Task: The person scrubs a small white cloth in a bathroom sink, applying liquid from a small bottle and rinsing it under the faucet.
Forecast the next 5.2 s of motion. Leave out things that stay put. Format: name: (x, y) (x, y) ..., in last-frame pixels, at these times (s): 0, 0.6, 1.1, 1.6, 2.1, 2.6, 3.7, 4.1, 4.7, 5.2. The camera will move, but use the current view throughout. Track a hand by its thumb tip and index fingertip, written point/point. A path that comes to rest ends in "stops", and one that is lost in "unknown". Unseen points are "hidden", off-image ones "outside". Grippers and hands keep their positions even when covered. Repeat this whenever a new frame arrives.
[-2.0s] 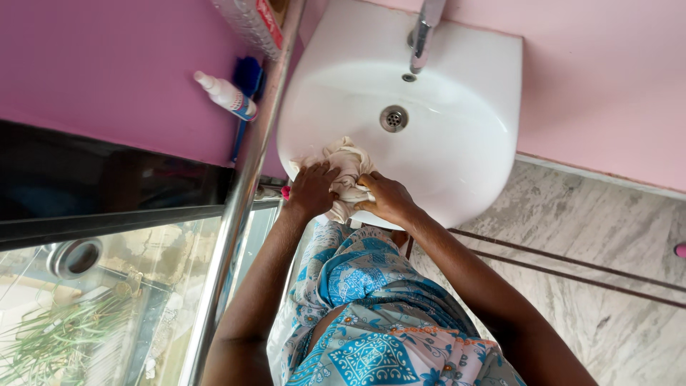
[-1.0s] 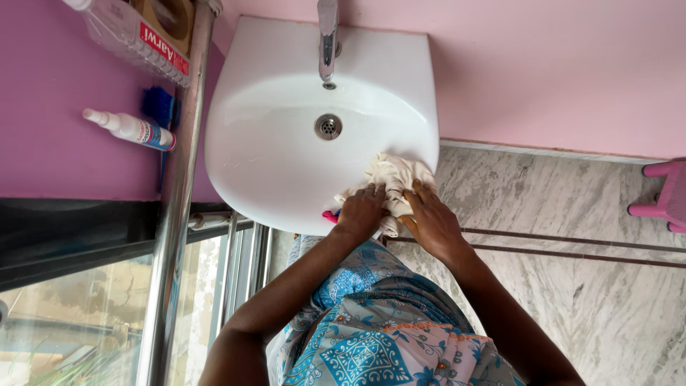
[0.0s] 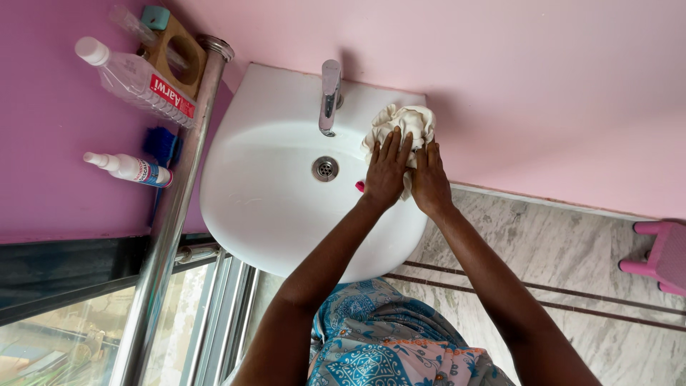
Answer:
white cloth with pink and blue trim: (403, 133) (395, 107) (377, 108) (336, 118) (304, 105) (306, 95) (279, 89) (288, 97) (328, 116) (363, 117)
left hand: (408, 167)/(408, 133) (398, 128)/(396, 97) (377, 138)/(367, 104) (339, 147)/(326, 114) (311, 135)/(304, 99) (313, 122)/(310, 80) (287, 119)/(264, 85) (289, 129)/(275, 94) (325, 142)/(318, 110) (356, 148)/(348, 112)
right hand: (410, 170)/(422, 145) (398, 130)/(412, 107) (379, 137)/(386, 112) (347, 146)/(346, 118) (320, 152)/(320, 111) (317, 139)/(317, 105) (290, 116)/(290, 87) (310, 128)/(301, 98) (346, 138)/(343, 111) (378, 140)/(375, 113)

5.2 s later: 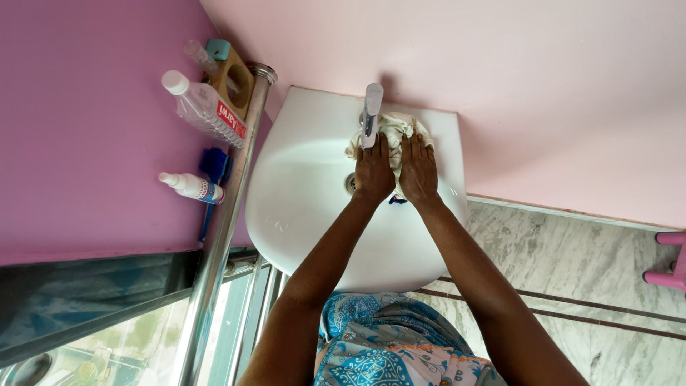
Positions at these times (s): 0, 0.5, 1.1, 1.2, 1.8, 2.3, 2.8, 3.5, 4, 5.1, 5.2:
white cloth with pink and blue trim: (394, 139) (415, 129) (420, 129) (421, 128) (429, 137) (433, 150) (444, 170) (450, 217) (400, 233) (328, 179) (331, 178)
left hand: (387, 170)/(380, 135) (410, 156)/(401, 122) (415, 147)/(406, 116) (416, 148)/(407, 116) (424, 162)/(417, 130) (428, 178)/(421, 144) (443, 200)/(438, 165) (447, 244)/(441, 224) (404, 251)/(390, 229) (338, 206)/(325, 179) (340, 202)/(327, 175)
right hand: (409, 162)/(407, 136) (419, 156)/(427, 128) (426, 149)/(434, 121) (426, 151)/(436, 122) (438, 167)/(445, 138) (440, 179)/(453, 151) (445, 211)/(468, 176) (449, 251)/(468, 223) (412, 253)/(414, 231) (344, 208)/(343, 187) (346, 204)/(345, 183)

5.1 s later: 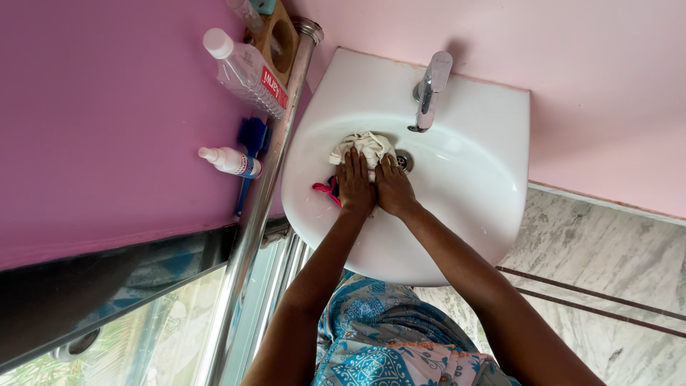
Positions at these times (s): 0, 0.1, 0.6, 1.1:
white cloth with pink and blue trim: (364, 153) (368, 153) (391, 153) (413, 159)
left hand: (372, 182)/(361, 153) (374, 179)/(363, 149) (395, 177)/(386, 147) (414, 188)/(408, 159)
right hand: (379, 185)/(379, 163) (381, 181)/(382, 158) (404, 176)/(407, 156) (422, 188)/(428, 165)

